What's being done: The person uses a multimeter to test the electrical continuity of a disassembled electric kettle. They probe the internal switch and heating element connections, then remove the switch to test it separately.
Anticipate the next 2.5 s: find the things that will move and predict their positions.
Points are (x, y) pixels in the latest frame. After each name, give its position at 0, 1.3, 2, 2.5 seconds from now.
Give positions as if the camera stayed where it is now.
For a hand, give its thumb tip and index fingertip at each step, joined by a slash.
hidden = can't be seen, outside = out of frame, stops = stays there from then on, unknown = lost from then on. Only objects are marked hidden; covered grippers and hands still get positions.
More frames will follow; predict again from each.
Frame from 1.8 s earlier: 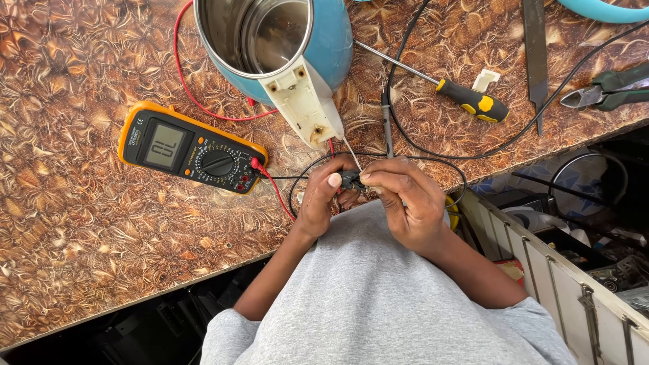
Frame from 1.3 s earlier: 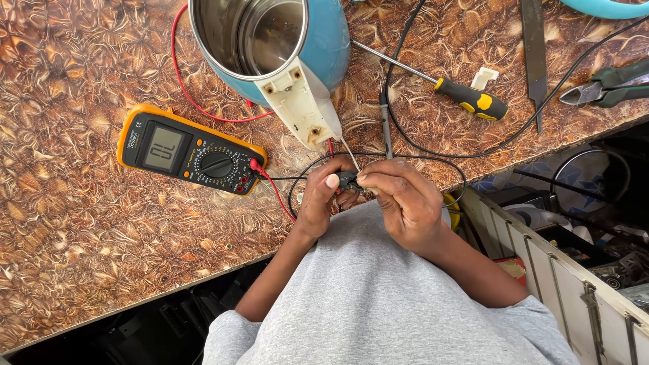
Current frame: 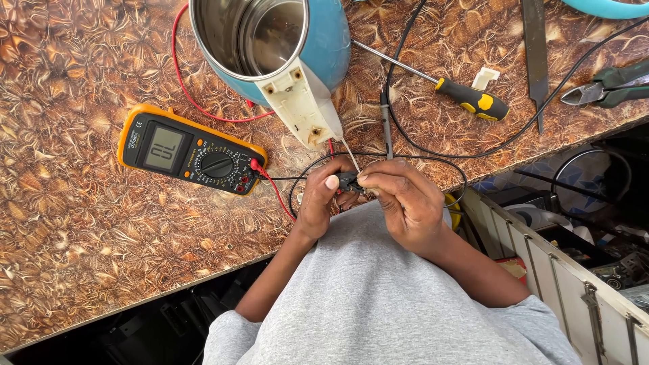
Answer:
right hand: (377, 184)/(361, 178) (377, 183)/(360, 178) (378, 183)/(360, 176) (387, 195)/(368, 183)

